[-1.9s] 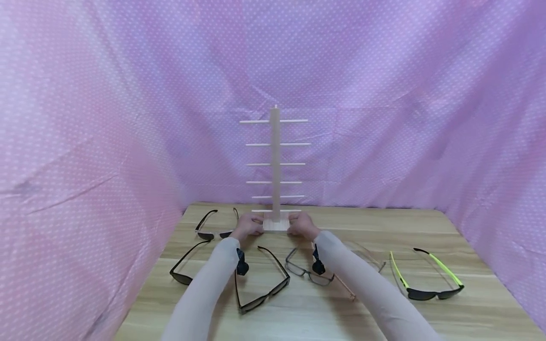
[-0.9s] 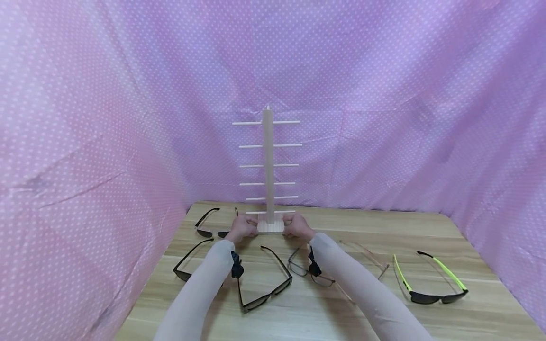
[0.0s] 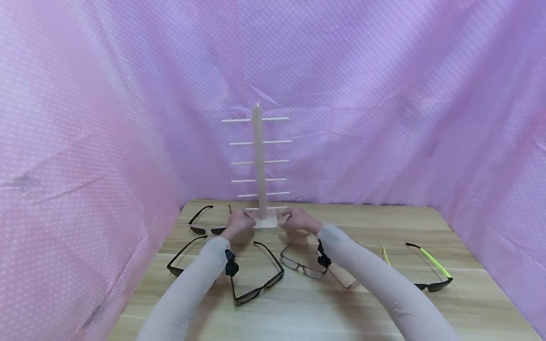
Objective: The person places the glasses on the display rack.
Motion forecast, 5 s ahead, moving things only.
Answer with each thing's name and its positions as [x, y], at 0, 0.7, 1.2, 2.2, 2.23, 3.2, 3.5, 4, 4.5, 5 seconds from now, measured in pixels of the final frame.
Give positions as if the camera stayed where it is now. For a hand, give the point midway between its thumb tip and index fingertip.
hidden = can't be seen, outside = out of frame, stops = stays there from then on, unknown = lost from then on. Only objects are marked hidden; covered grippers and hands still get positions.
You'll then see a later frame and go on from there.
thin gray-framed clear eyeglasses: [301, 266] [301, 266] [301, 266] [303, 265] [303, 265] [305, 252] [306, 243] [307, 234] [301, 234] [286, 239]
left hand: [250, 224] [277, 237] [283, 247] [283, 258] [283, 258] [284, 248] [284, 239] [283, 232] [277, 236] [260, 243]
right hand: [279, 222] [308, 230] [322, 252] [324, 267] [324, 268] [323, 258] [324, 247] [327, 231] [321, 229] [304, 232]

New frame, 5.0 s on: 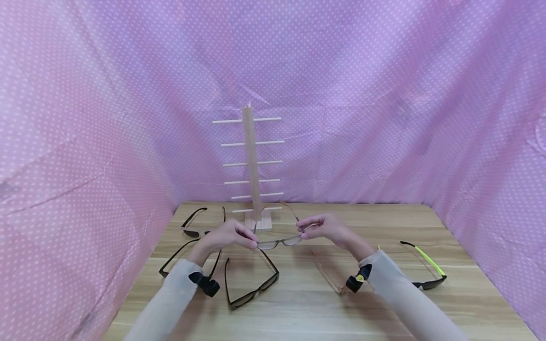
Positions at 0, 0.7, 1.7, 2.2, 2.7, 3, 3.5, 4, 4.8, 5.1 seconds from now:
thin gray-framed clear eyeglasses: [280, 241] [259, 239] [254, 226] [255, 220] [254, 216] [253, 215] [255, 214] stops
left hand: [254, 246] [235, 243] [232, 227] [232, 221] [232, 217] [232, 216] [233, 215] stops
right hand: [298, 233] [278, 232] [272, 221] [272, 215] [272, 213] stops

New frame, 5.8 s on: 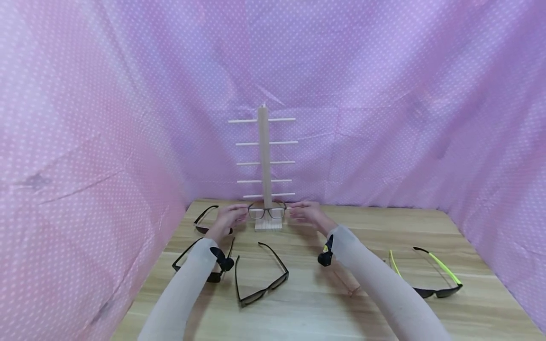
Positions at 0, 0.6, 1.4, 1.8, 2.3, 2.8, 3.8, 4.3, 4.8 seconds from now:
sunglasses with neon yellow arms: [434, 291] [434, 291] [434, 291] [434, 291] [434, 291] [432, 290] [431, 285] [424, 272] [390, 243]
left hand: [244, 210] [274, 212] [350, 253] [384, 272] [399, 278] [409, 286] [412, 286] [404, 272] [369, 240]
right hand: [290, 210] [311, 214] [384, 235] [420, 249] [443, 263] [437, 265] [438, 268] [436, 255] [411, 229]

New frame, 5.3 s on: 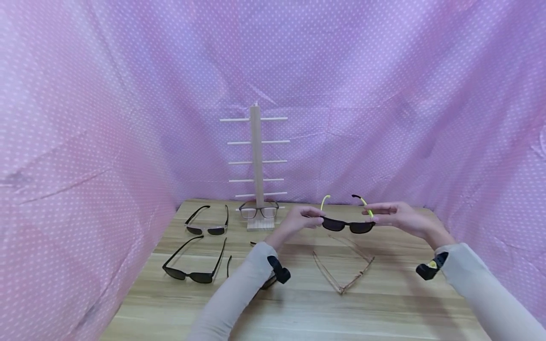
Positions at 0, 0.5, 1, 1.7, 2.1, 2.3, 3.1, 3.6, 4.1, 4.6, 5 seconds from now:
sunglasses with neon yellow arms: [347, 224] [323, 215] [295, 215] [268, 218] [263, 216] [261, 213] [259, 202] [259, 199] stops
left hand: [324, 219] [297, 211] [267, 212] [241, 215] [235, 214] [233, 210] [233, 199] [234, 195] stops
right hand: [370, 215] [345, 206] [316, 205] [290, 209] [286, 209] [284, 207] [281, 196] [280, 194] stops

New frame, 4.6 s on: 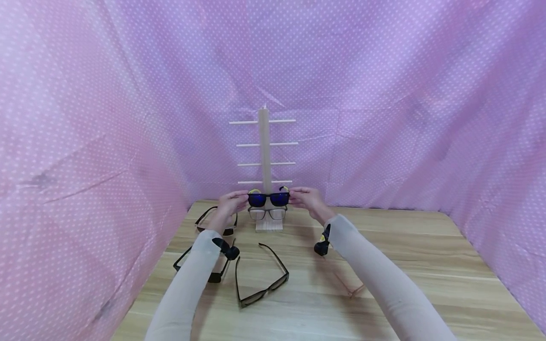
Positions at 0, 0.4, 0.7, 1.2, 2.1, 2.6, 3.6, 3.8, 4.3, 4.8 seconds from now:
left hand: [245, 195] [245, 195] [245, 195] [244, 195] [243, 205] [242, 236] [236, 278] [237, 280] [240, 282] [243, 288]
right hand: [288, 193] [289, 193] [289, 192] [289, 192] [288, 202] [283, 227] [282, 265] [281, 270] [287, 274] [291, 278]

